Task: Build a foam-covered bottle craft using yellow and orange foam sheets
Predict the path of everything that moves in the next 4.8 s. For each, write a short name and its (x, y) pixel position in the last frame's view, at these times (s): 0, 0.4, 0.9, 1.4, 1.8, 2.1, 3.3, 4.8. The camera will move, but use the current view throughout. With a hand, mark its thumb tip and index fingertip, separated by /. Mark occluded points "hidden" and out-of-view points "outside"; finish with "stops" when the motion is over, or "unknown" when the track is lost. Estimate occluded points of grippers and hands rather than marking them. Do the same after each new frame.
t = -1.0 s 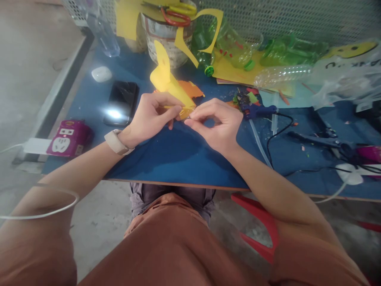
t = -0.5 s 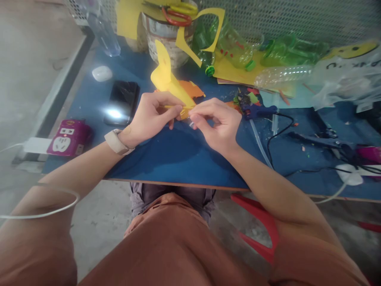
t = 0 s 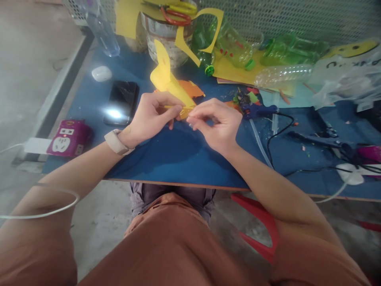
yellow and orange foam-covered bottle: (173, 88) (172, 88) (173, 87) (173, 88) (173, 88) (173, 88) (177, 89) (179, 93)
thin yellow foam strip: (177, 107) (177, 107) (177, 107) (178, 107) (178, 107) (178, 107) (181, 110) (173, 117)
right hand: (185, 122)/(189, 120) (200, 112)/(196, 123) (193, 118)/(197, 122) (181, 130)/(192, 126) (191, 120)/(195, 131) (186, 124)/(192, 127) (190, 112)/(196, 110) (181, 122)/(185, 124)

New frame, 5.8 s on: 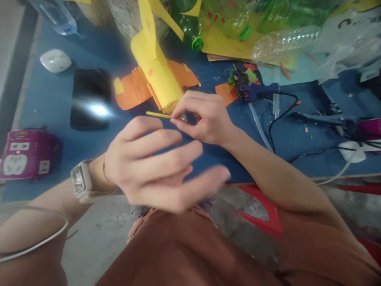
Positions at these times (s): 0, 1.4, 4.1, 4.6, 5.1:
yellow and orange foam-covered bottle: (158, 76) (160, 84) stops
thin yellow foam strip: (159, 115) (173, 123) (171, 138) stops
blue hot glue gun with green scraps: (251, 90) (251, 90) hidden (232, 74) (225, 83)
right hand: (172, 118)/(176, 123) (186, 128)/(189, 128) unknown

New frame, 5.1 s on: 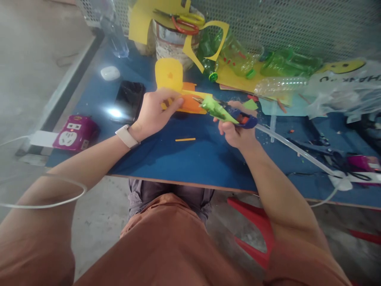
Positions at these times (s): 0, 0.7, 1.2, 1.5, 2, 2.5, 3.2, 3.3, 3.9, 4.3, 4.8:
blue hot glue gun with green scraps: (231, 106) (223, 113) (221, 113) (221, 113) (222, 114) (223, 113) (223, 111) (223, 111) (224, 110) stops

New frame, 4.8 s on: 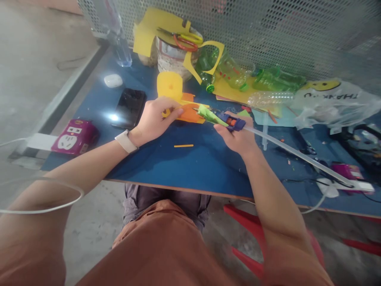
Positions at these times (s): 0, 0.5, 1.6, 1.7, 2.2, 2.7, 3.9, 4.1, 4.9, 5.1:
thin yellow foam strip: (183, 146) (183, 146) (183, 146) (183, 146) (183, 146) (181, 146) (195, 124) stops
blue hot glue gun with green scraps: (223, 119) (226, 119) (239, 111) (243, 107) (242, 123) (246, 128) stops
left hand: (180, 110)/(178, 115) (179, 109)/(178, 115) (182, 108)/(178, 114) (182, 108)/(179, 115) (183, 110)/(182, 114) (182, 111)/(184, 114) (187, 127)/(190, 121) (188, 126)/(190, 122) (189, 128)/(192, 124) (189, 128)/(194, 124)
right hand: (214, 125)/(225, 129) (215, 124)/(229, 129) (226, 119)/(235, 120) (232, 120)/(239, 113) (247, 129)/(241, 117) (186, 144)/(186, 144) (198, 129)/(207, 125) (198, 129)/(208, 126) (198, 129)/(199, 124) (198, 129)/(198, 126)

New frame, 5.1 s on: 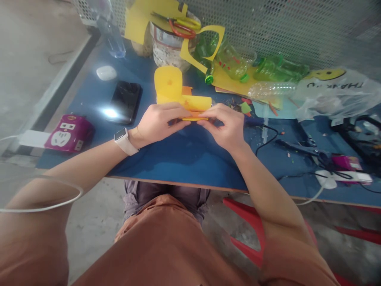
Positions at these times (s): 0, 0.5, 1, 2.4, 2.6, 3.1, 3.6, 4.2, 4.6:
thin yellow foam strip: (194, 119) (194, 121) (193, 125) (190, 132) (190, 132) (190, 131) hidden hidden hidden
left hand: (187, 122)/(192, 118) (187, 123)/(194, 119) (188, 127)/(191, 123) (186, 128)/(180, 131) (186, 129)/(180, 131) (186, 130)/(183, 131) (186, 132)/(185, 132) (184, 122)/(181, 125) (184, 119)/(176, 121)
right hand: (196, 123)/(197, 119) (195, 124)/(198, 122) (192, 128)/(194, 127) (191, 129)/(192, 131) (191, 129)/(192, 132) (191, 131)/(193, 133) (191, 132)/(193, 134) (193, 132)/(195, 135) (192, 139)/(193, 141)

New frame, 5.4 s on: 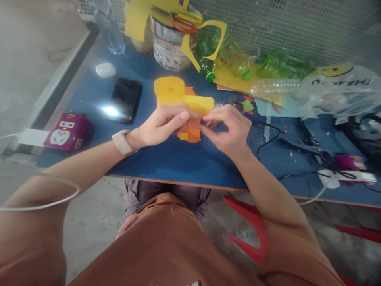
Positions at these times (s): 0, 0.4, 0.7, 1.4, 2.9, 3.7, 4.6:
left hand: (191, 115)/(197, 127) (196, 125)/(203, 122) (194, 123)/(200, 119) (128, 88)/(124, 85) (120, 111)/(119, 78) (121, 111)/(122, 84) (121, 107)/(123, 84)
right hand: (196, 124)/(201, 121) (203, 117)/(201, 120) (198, 122)/(199, 125) (284, 65)/(277, 69) (219, 113)/(215, 114) (215, 115)/(212, 117) (213, 115)/(210, 119)

